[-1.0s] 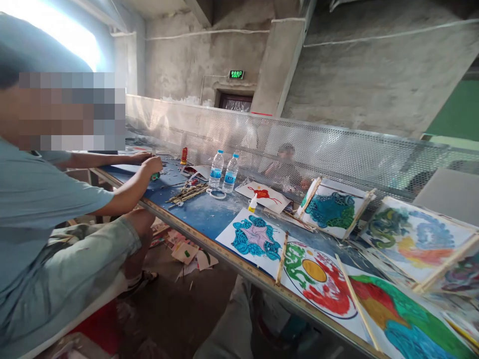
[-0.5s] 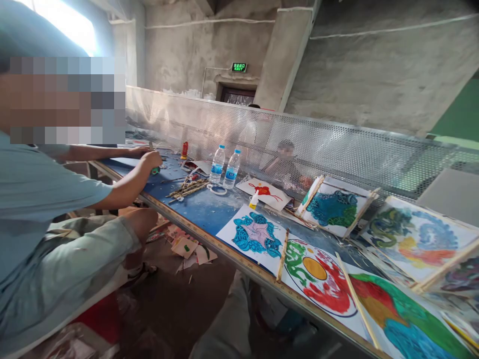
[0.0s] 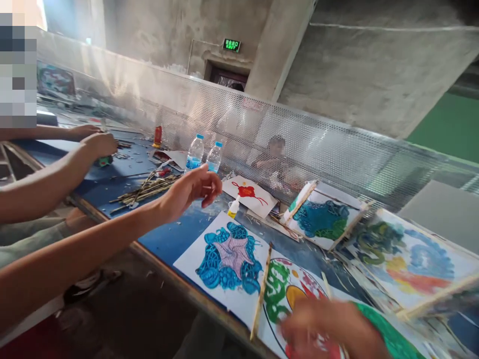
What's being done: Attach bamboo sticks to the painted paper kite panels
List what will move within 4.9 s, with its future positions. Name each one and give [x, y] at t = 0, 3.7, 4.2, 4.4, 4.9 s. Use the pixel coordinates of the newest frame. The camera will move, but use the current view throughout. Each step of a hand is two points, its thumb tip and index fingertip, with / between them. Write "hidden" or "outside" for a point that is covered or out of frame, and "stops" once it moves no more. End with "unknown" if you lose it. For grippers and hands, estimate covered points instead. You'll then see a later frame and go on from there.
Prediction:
paper sheet with red knot painting: [249, 193] hidden hidden hidden [231, 254]
left hand: [216, 167]/[220, 193] [182, 330]/[202, 291] unknown

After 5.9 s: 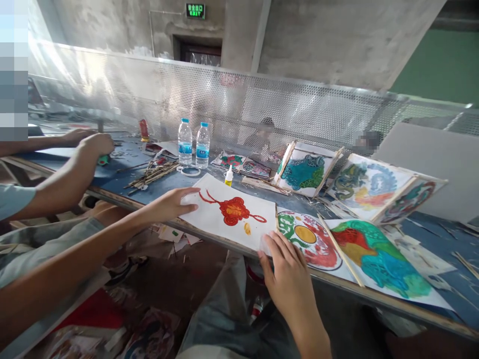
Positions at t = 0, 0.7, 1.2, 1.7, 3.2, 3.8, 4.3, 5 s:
paper sheet with red knot painting: [232, 211] [233, 204] [232, 210] [232, 211] [272, 192] [324, 106] [267, 136] [222, 158]
left hand: [201, 206]/[201, 190] [203, 196]/[201, 177] [202, 204]/[200, 186] [201, 208]/[201, 191] [228, 167]/[227, 155] [181, 191]/[186, 193] [210, 214]/[215, 206] [238, 183]/[242, 172]
right hand: [262, 251]/[263, 236] [262, 253]/[264, 236] [261, 256]/[263, 237] [214, 238]/[211, 230] [336, 184]/[337, 181] [342, 136]/[349, 128] unknown

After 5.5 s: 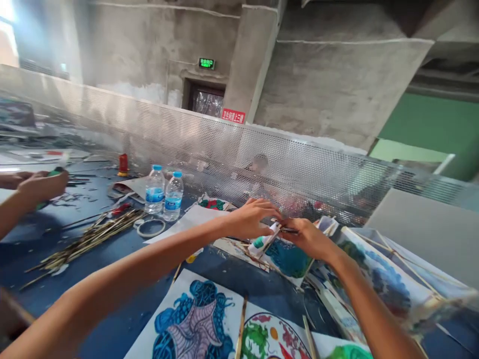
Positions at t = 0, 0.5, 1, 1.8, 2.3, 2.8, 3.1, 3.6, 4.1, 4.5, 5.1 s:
blue-green and orange painted panels with bamboo frame: [287, 251] [286, 259] [286, 262] [292, 256] [293, 247] [288, 251] [286, 252] [289, 247] [282, 235] [274, 214] [267, 216]
flat bamboo stick: hidden hidden hidden [238, 193] [175, 154] [131, 203] [100, 239] stops
left hand: [273, 233]/[281, 221] [271, 228]/[277, 230] [267, 220]/[263, 226] [229, 191]/[220, 196] [141, 172]/[133, 191] [131, 226]/[125, 224] [269, 233]/[277, 217] [272, 227]/[277, 228] [231, 238]/[237, 241] [201, 215]/[201, 217] [206, 186]/[202, 189]
right hand: [277, 233]/[274, 234] [282, 247]/[276, 243] [284, 249]/[280, 252] [298, 237]/[295, 239] [303, 232]/[304, 234] [294, 231]/[293, 224] [289, 230]/[288, 226] [282, 220]/[282, 223] [294, 202]/[296, 206] [331, 171]/[331, 172] [296, 190]/[299, 189]

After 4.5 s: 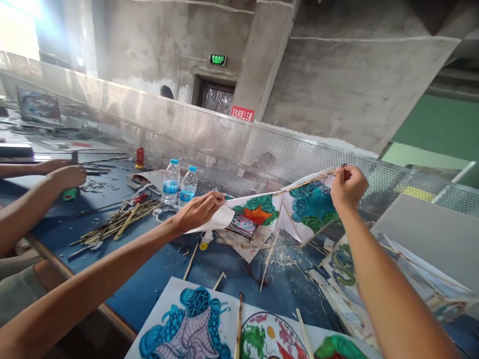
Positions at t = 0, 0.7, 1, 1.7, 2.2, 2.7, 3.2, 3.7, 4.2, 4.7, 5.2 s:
blue-green and orange painted panels with bamboo frame: [284, 209] [277, 211] [284, 222] [296, 253] [302, 239] [280, 241] [301, 283] [301, 283] [307, 269] [313, 255] [299, 253]
thin pale bamboo stick: hidden hidden hidden [286, 210] [342, 216] [329, 189] [184, 142] hidden hidden hidden hidden
long bamboo stick: [269, 259] [269, 259] [269, 259] [269, 259] [269, 259] [269, 259] [269, 259] [269, 259] [265, 277] [262, 295] [259, 285]
left hand: [218, 205]/[218, 207] [223, 180]/[218, 182] [238, 185]/[233, 186] [281, 214]/[279, 219] [257, 191]/[253, 196] [242, 171]/[242, 175] [206, 167]/[200, 179] unknown
right hand: [342, 172]/[342, 173] [306, 188]/[308, 188] [267, 194]/[267, 177] [296, 214]/[288, 203] [404, 224]/[388, 230] [372, 230]/[360, 213] [264, 250]/[263, 218] [296, 234]/[295, 217] [257, 277]/[256, 270] [285, 255]/[278, 248] [322, 193]/[320, 191]

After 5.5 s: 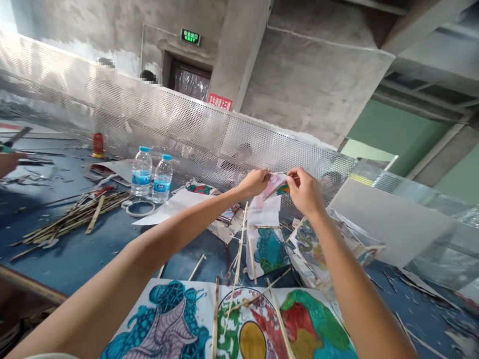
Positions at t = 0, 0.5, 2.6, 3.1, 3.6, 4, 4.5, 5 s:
long bamboo stick: [240, 249] [236, 243] [190, 201] [142, 213] [103, 222] [79, 228] stops
short bamboo stick: hidden hidden [238, 199] [228, 229] [250, 226] [247, 228] [243, 228] [242, 225]
left hand: [272, 176]/[271, 180] [247, 213]/[245, 211] [204, 164]/[208, 169] unknown
right hand: [289, 178]/[287, 178] [302, 172]/[299, 170] [228, 216]/[231, 230] [225, 234]/[221, 225] [257, 230]/[253, 220] [258, 231]/[254, 228] [249, 229]/[248, 230] [243, 223]/[247, 225]

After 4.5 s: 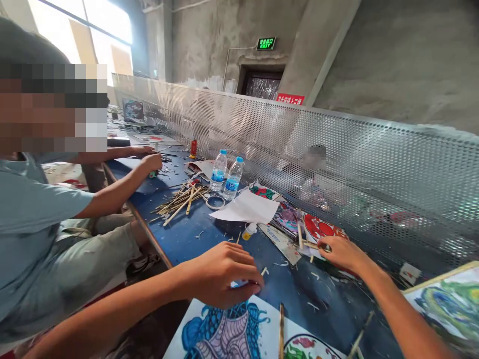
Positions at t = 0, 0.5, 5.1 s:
left hand: [259, 285]/[264, 294] [302, 231]/[308, 234] unknown
right hand: [321, 249]/[320, 250] [315, 240]/[320, 243] unknown

